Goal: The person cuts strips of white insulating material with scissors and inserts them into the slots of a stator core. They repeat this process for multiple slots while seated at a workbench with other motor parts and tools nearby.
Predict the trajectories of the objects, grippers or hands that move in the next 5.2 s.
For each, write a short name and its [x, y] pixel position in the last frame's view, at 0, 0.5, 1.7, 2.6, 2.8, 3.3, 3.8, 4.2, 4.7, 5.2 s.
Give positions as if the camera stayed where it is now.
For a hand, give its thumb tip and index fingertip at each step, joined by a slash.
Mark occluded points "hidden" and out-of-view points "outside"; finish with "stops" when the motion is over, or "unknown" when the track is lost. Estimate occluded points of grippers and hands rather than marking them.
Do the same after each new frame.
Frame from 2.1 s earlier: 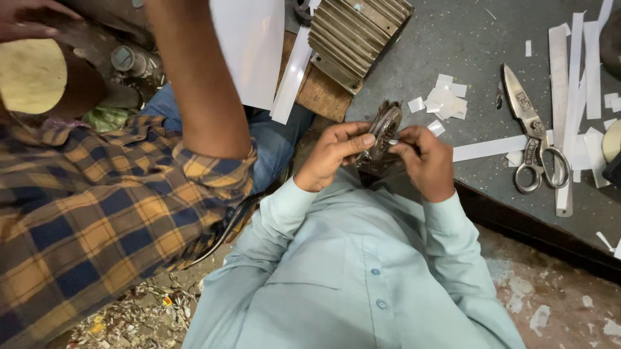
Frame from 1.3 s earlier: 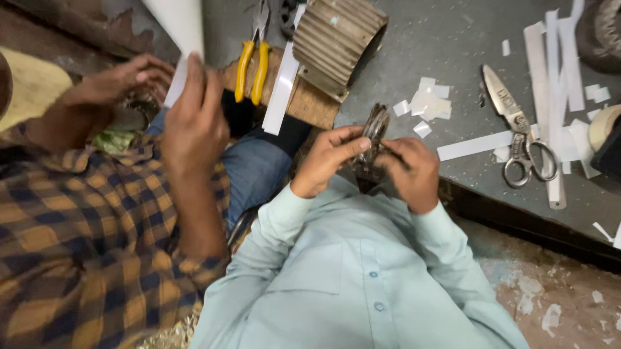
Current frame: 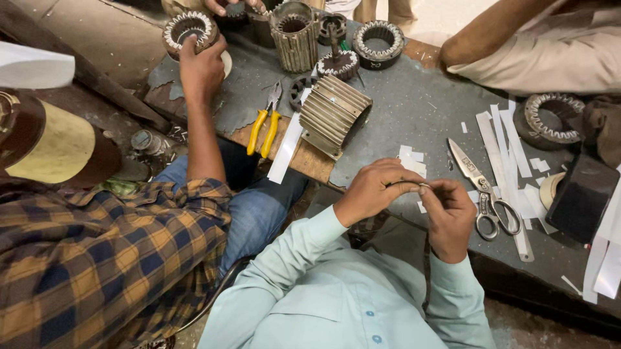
small metal stator core: [393, 184] [388, 184] [376, 178] [378, 168] [378, 167] [380, 168] hidden hidden hidden hidden
small white insulation piece: [423, 186] [417, 183] [375, 191] [378, 180] [378, 178] hidden hidden hidden hidden hidden
small white insulation piece: hidden hidden hidden hidden hidden hidden hidden [419, 152] [405, 137] [389, 154]
left hand: [416, 188]/[420, 178] [409, 189]/[418, 175] [387, 174]/[392, 162] [393, 162]/[397, 152] [390, 161]/[394, 151] [392, 162]/[396, 154] [397, 164]/[401, 157] [402, 161]/[407, 152] [395, 136]/[400, 129] [383, 150]/[386, 143]
right hand: [423, 191]/[427, 185] [430, 184]/[430, 178] [381, 192]/[384, 190] [383, 186]/[383, 181] [382, 185]/[383, 180] [383, 186]/[383, 181] [418, 163]/[422, 155] [425, 152]/[426, 147] [412, 142]/[413, 134] [395, 160]/[396, 153]

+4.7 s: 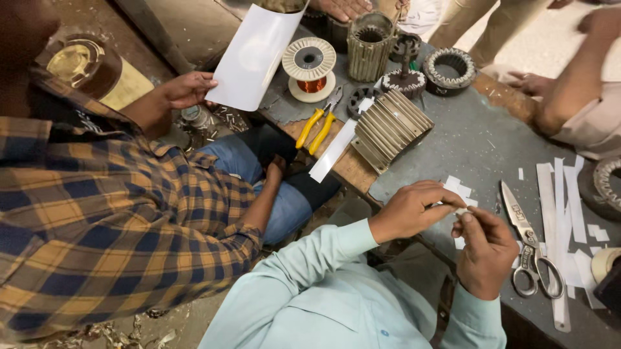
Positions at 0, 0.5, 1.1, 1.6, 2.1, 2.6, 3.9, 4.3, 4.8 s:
small metal stator core: hidden hidden hidden hidden hidden hidden [413, 185] [403, 200] [405, 195]
small white insulation piece: [462, 211] [441, 223] [415, 221] [410, 220] hidden hidden hidden hidden hidden
small white insulation piece: hidden hidden hidden hidden [448, 211] hidden hidden [413, 219] [407, 216]
left hand: [452, 209]/[460, 202] [436, 219]/[440, 212] [432, 211]/[440, 200] [433, 206]/[441, 196] [442, 212]/[449, 202] [460, 195]/[466, 183] [433, 179]/[445, 165] [418, 190]/[426, 176] [402, 189]/[411, 177]
right hand: [469, 217]/[471, 209] [445, 231]/[447, 223] [414, 226]/[422, 218] [415, 224]/[418, 219] [457, 213]/[465, 203] [469, 203]/[468, 198] [454, 208]/[454, 201] [430, 222]/[430, 216] [404, 224]/[405, 220]

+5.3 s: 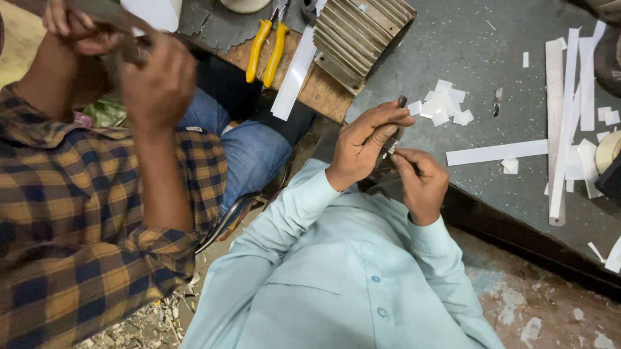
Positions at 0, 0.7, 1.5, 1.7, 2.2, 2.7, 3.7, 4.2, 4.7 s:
small metal stator core: [394, 131] [394, 121] [393, 114] [396, 112] [390, 117] [384, 122] [384, 113] stops
small white insulation piece: hidden hidden [439, 109] [444, 110] [434, 124] hidden hidden hidden hidden
left hand: [394, 127]/[403, 111] [396, 120]/[404, 103] [422, 109]/[433, 97] [427, 111]/[436, 100] [424, 124]/[432, 111] [397, 127]/[405, 112] [398, 117]/[407, 105] [399, 118]/[408, 104] [408, 118]/[416, 101]
right hand: [396, 156]/[397, 151] [411, 108]/[408, 91] [443, 114]/[445, 106] [451, 117]/[454, 106] [441, 130]/[442, 122] [382, 155]/[384, 149] [384, 149]/[382, 141] [381, 150]/[385, 142] [433, 107]/[442, 89]

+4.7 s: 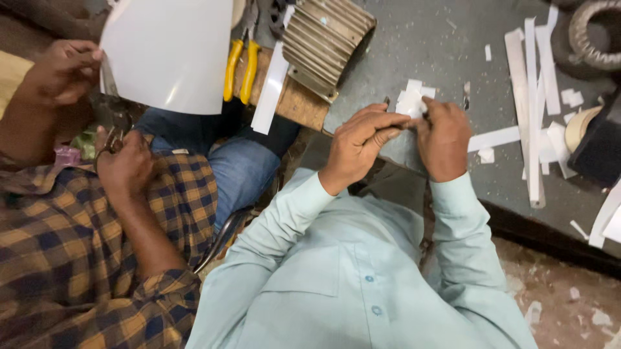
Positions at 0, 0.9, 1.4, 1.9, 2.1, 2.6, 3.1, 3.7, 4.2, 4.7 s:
small metal stator core: [378, 126] [386, 133] [385, 139] [381, 138] [381, 137] [381, 136] [387, 139] [387, 122] [378, 121] [375, 122]
small white insulation piece: hidden [421, 129] [422, 135] [387, 142] hidden hidden hidden hidden hidden hidden
small white insulation piece: hidden hidden hidden hidden hidden hidden hidden [423, 121] [418, 121] [385, 127]
left hand: [399, 132]/[403, 118] [409, 133]/[412, 114] [414, 135]/[420, 123] [403, 122]/[409, 95] [404, 121]/[410, 95] [406, 120]/[413, 97] [410, 123]/[416, 102] [417, 120]/[420, 108] [408, 120]/[410, 109] [406, 103]/[414, 82]
right hand: [418, 117]/[425, 102] [434, 133]/[436, 125] [434, 136]/[435, 126] [392, 148]/[393, 142] [390, 151]/[392, 146] [393, 144]/[394, 138] [411, 113]/[410, 107] [433, 127]/[433, 118] [422, 135]/[424, 116] [393, 132]/[396, 123]

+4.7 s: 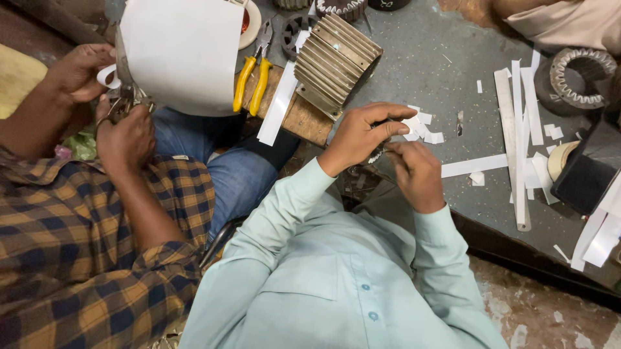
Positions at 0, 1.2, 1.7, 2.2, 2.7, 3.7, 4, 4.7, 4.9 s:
small metal stator core: [376, 143] [382, 153] [377, 143] [378, 134] [378, 134] [353, 141] [348, 133] stops
small white insulation piece: [435, 138] [435, 138] [433, 141] [471, 117] [421, 132] [357, 159] [349, 158] [354, 159] [349, 161]
left hand: [404, 129]/[410, 113] [387, 166]/[396, 123] [375, 150]/[398, 117] [403, 140]/[416, 117] [409, 139]/[416, 113] [373, 138]/[375, 99] [365, 134]/[366, 101] [363, 144]/[354, 85] [366, 141]/[365, 95]
right hand: [390, 153]/[394, 146] [362, 182]/[373, 160] [430, 149]/[443, 141] [477, 129]/[477, 126] [426, 144]/[430, 132] [371, 165]/[370, 161] [365, 164]/[364, 160] stops

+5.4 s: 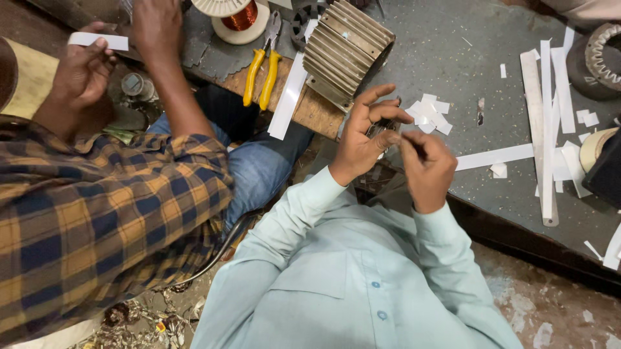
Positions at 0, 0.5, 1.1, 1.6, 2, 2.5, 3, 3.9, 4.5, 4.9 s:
small metal stator core: [382, 133] [385, 130] [385, 124] [392, 122] [401, 124] [391, 131] [385, 133] [396, 127] stops
small white insulation piece: hidden hidden hidden hidden [436, 123] [428, 136] [385, 149] hidden hidden hidden
left hand: [395, 139]/[397, 103] [401, 134]/[408, 112] [398, 127]/[400, 91] [421, 131]/[419, 111] [425, 123]/[431, 113] [416, 134]/[420, 123] [410, 128]/[416, 107] [422, 139]/[426, 118] [426, 132]/[429, 119] [427, 131]/[430, 118]
right hand: [400, 143]/[405, 137] [406, 131]/[409, 132] [599, 184]/[577, 187] [443, 128]/[455, 127] [443, 129]/[441, 119] [434, 142]/[432, 132] [394, 155]/[395, 149] [440, 125]/[451, 117] [451, 125]/[443, 111] [433, 126]/[438, 124]

